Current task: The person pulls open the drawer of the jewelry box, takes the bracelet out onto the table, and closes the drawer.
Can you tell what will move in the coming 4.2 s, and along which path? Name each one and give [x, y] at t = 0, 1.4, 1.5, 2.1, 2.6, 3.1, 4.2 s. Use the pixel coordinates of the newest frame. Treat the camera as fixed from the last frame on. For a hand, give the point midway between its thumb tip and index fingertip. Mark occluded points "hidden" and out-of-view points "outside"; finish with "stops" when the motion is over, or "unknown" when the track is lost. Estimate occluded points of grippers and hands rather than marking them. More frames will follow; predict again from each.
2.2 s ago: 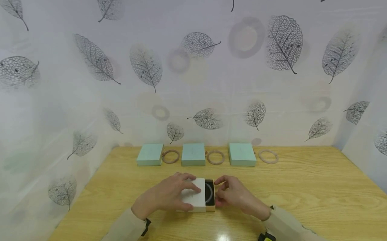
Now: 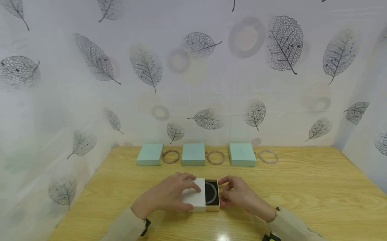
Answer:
right hand: [220, 190] [223, 190] [223, 190] [225, 190] [227, 191] stops

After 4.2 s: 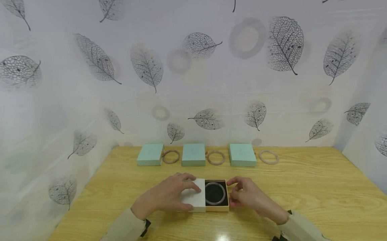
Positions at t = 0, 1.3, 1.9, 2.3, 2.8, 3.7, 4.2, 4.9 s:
white jewelry box sleeve: hidden [168, 192] [160, 190] [164, 190] stops
tan drawer with black lining: [216, 195] [195, 192] [188, 192] [196, 191] stops
pale translucent bangle bracelet: [215, 193] [195, 190] [188, 190] [190, 191] [199, 180] [225, 186] stops
right hand: [229, 191] [211, 188] [194, 187] [201, 186] [207, 176] [233, 182] stops

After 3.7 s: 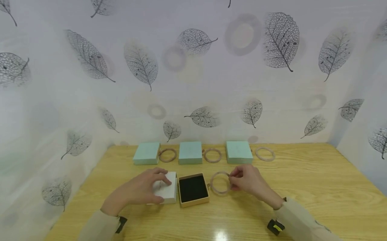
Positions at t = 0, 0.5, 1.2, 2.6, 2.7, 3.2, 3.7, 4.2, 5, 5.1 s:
right hand: [230, 180] [229, 182] [229, 181] [205, 180] [204, 181] [203, 182] [201, 182] [198, 182] stops

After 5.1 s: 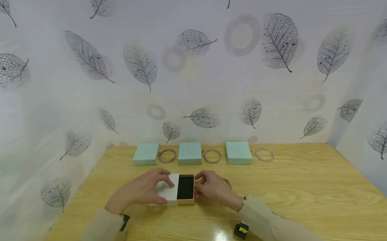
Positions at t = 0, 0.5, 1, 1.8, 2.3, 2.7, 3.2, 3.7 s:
right hand: [195, 184] [192, 184] [190, 183] [186, 184] [182, 184] [180, 184] [180, 184] [207, 183]

